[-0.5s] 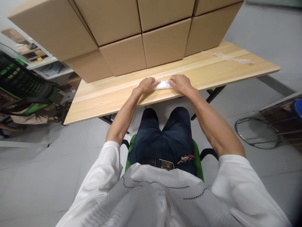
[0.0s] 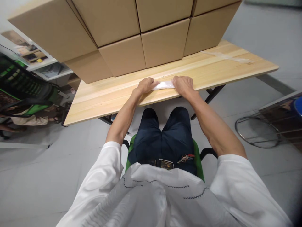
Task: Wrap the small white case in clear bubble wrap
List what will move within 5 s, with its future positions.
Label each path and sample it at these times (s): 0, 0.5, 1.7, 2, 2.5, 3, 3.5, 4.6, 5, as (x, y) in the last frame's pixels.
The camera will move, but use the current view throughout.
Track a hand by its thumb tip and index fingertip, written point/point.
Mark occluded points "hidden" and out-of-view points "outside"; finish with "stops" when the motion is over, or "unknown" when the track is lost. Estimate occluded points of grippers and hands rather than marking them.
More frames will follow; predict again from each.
bubble wrap roll with small white case inside: (164, 85) (162, 86) (163, 85) (162, 86) (162, 86) (162, 90) (162, 93) (160, 97) (152, 106)
left hand: (158, 82)/(153, 88) (158, 82)/(154, 88) (150, 84)/(148, 89) (140, 85)/(138, 89) (156, 90)/(155, 84) (157, 98)/(155, 88) (153, 103)/(154, 94) (162, 99)/(162, 103) (150, 102)/(153, 101)
right hand: (172, 80)/(173, 82) (184, 75)/(183, 79) (156, 90)/(153, 81) (156, 89)/(153, 82) (157, 90)/(153, 84) (157, 95)/(152, 87) (155, 101)/(152, 90) (157, 102)/(151, 94) (152, 110)/(144, 95)

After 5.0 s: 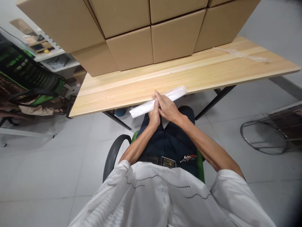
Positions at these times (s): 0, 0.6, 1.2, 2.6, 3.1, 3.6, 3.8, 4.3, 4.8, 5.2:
bubble wrap roll with small white case inside: (157, 103) (151, 100) (161, 103) (162, 112) (160, 110) (154, 107) (151, 101) (161, 101) (167, 106) (170, 106)
left hand: (156, 99)/(159, 98) (144, 91)/(151, 98) (154, 95)/(158, 101) (141, 90)/(151, 103) (134, 88)/(145, 101) (123, 88)/(137, 99) (117, 88)/(130, 97) (130, 88)/(144, 96) (140, 87)/(152, 97) (140, 85)/(150, 101)
right hand: (157, 107)/(150, 91) (158, 109)/(157, 110) (171, 94)/(164, 93) (178, 86)/(173, 102) (182, 80)/(178, 96) (200, 74)/(191, 88) (209, 85)/(201, 87) (167, 89)/(164, 92) (192, 80)/(179, 98) (202, 79)/(186, 98)

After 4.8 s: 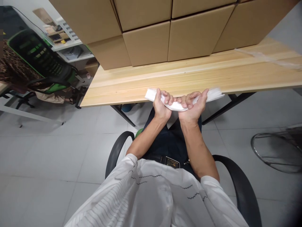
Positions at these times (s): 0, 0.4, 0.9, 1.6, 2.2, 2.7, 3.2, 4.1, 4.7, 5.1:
bubble wrap roll with small white case inside: (178, 106) (181, 106) (181, 107) (179, 109) (178, 111) (177, 111) (176, 112) (173, 111) (173, 90) (168, 90)
left hand: (152, 84)/(164, 95) (152, 81)/(161, 99) (154, 78)/(161, 98) (160, 79)/(166, 95) (171, 78)/(171, 98) (177, 83)/(172, 101) unknown
right hand: (211, 80)/(192, 98) (222, 80)/(199, 99) (221, 80)/(200, 99) (212, 75)/(195, 94) (196, 77)/(185, 97) (187, 83)/(180, 99) (178, 93)/(172, 94) (172, 104)/(169, 90) (197, 82)/(189, 84) (179, 87)/(173, 93)

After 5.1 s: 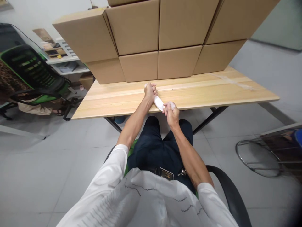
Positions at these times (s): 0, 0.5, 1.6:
right hand: (168, 102)/(164, 106) (160, 105)/(159, 109) (166, 101)/(160, 108)

